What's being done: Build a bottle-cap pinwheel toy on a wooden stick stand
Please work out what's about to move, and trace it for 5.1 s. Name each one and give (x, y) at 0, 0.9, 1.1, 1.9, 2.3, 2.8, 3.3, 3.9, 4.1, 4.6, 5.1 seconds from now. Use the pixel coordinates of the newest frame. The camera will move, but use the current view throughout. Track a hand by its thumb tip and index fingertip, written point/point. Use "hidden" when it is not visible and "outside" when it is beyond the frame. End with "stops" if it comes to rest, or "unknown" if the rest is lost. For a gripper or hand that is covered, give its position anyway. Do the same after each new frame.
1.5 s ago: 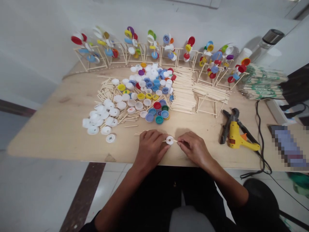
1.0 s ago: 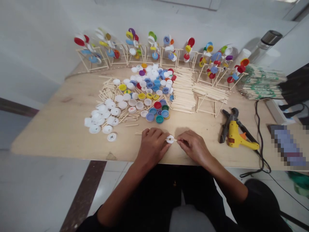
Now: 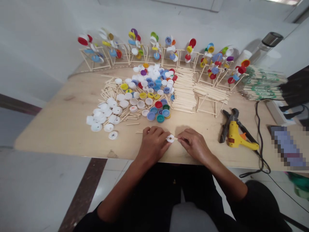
right hand: (179, 139)/(177, 141) (179, 139)/(177, 141) (180, 139)/(178, 140) (180, 148)/(176, 146) (181, 148)/(177, 144) (181, 147)/(174, 139) (181, 135)/(176, 132) (180, 138)/(178, 139) (180, 140)/(178, 141) stops

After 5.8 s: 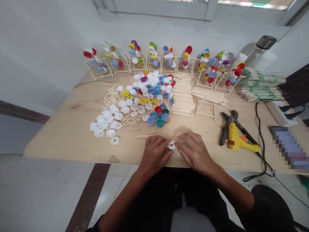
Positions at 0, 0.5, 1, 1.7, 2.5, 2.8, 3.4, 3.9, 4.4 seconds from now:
white cap hub with wooden spokes: (171, 145) (171, 146) (172, 145) (174, 148) (175, 143) (175, 140) stops
left hand: (170, 150)/(173, 143) (171, 149)/(173, 144) (173, 149)/(171, 146) (168, 155)/(171, 145) (167, 152)/(173, 143) (167, 146)/(172, 138) (166, 145)/(171, 139) (140, 139)/(143, 138) (142, 138)/(144, 141)
right hand: (181, 149)/(174, 145) (180, 151)/(173, 146) (192, 151)/(186, 144) (182, 154)/(176, 146) (183, 155)/(179, 143) (184, 151)/(180, 139) (186, 150)/(182, 138) stops

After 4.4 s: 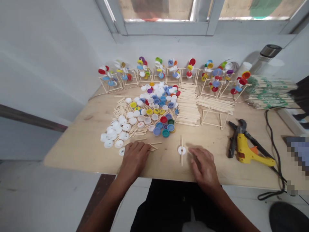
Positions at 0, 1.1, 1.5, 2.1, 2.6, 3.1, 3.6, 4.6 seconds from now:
short wooden stick: hidden (183, 168) (186, 172) (183, 166) (184, 167) (176, 163) (173, 156) (175, 151)
short wooden stick: hidden (187, 166) (190, 170) (211, 167) (227, 163) (194, 161) stops
yellow hot glue gun: (246, 151) (246, 151) (246, 151) (246, 151) (246, 151) (246, 151) (244, 148) (241, 166)
left hand: (148, 149)/(150, 151) (182, 168)/(181, 171) (188, 173)/(187, 177) (182, 168)/(181, 170) (186, 171)/(183, 173) (177, 165)/(176, 165) (172, 160)/(172, 159) (174, 154)/(174, 154)
right hand: (193, 161)/(190, 151) (190, 173)/(185, 171) (191, 171)/(188, 170) (211, 163)/(209, 166) (226, 165)/(227, 157) (195, 158)/(192, 157) (241, 160)/(237, 149) (239, 172)/(237, 164)

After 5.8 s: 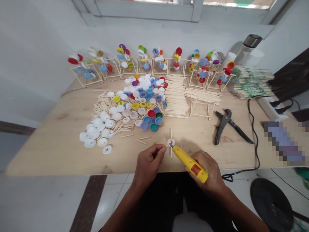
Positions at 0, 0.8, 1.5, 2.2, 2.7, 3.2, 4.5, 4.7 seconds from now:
short wooden stick: (165, 148) (164, 146) (165, 143) (165, 143) (165, 143) (165, 143) (162, 142) (162, 142)
yellow hot glue gun: (190, 163) (198, 156) (200, 151) (200, 151) (200, 151) (199, 151) (199, 152) (202, 152)
left hand: (165, 149)/(167, 151) (162, 148)/(163, 148) (164, 144)/(164, 146) (164, 144)/(164, 146) (163, 144)/(164, 146) (162, 143)/(164, 145) (160, 153)/(165, 149) (167, 163)/(171, 161)
right hand: (189, 166)/(192, 166) (194, 162)/(198, 163) (196, 157)/(194, 153) (196, 157)/(195, 152) (196, 157)/(194, 152) (195, 157)/(194, 151) (195, 158)/(193, 155) (197, 157)/(195, 154)

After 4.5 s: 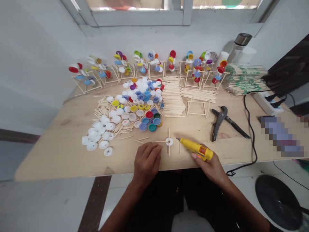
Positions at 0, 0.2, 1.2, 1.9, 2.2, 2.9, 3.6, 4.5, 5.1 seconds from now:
short wooden stick: (180, 148) (180, 148) (187, 152) (186, 158) (170, 152) (169, 152) (170, 153) (170, 154) (178, 159)
yellow hot glue gun: (196, 148) (198, 148) (206, 149) (208, 149) (202, 156) (197, 158) (199, 157) (213, 148) (225, 132)
left hand: (158, 151)/(162, 148) (165, 160)/(169, 158) (183, 153)/(182, 156) (183, 159)/(185, 161) (171, 155)/(169, 151) (171, 154)/(169, 150) (172, 155)/(170, 151) (172, 156)/(171, 152) (180, 161)/(178, 157)
right hand: (192, 155)/(191, 152) (194, 154)/(193, 151) (201, 155)/(200, 153) (202, 154)/(202, 154) (196, 162)/(196, 162) (192, 165)/(197, 167) (193, 163)/(196, 161) (207, 154)/(207, 151) (226, 135)/(226, 132)

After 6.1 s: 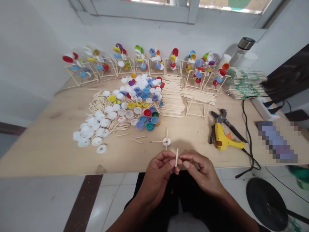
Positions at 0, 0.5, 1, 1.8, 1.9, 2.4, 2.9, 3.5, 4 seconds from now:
short wooden stick: (177, 158) (177, 157) (177, 144) (173, 142) stops
left hand: (177, 162)/(175, 158) (177, 161)/(173, 162) (157, 148)/(160, 144) (159, 144)/(164, 141) (159, 144)/(164, 141) (158, 144)/(164, 141) (159, 144)/(164, 141) (158, 146)/(165, 141) (161, 148)/(168, 142)
right hand: (185, 163)/(179, 161) (176, 161)/(177, 161) (179, 146)/(178, 147) (175, 142)/(173, 144) (175, 142)/(173, 144) (175, 142)/(173, 144) (175, 142)/(173, 144) (178, 147)/(172, 139) (188, 162)/(183, 159)

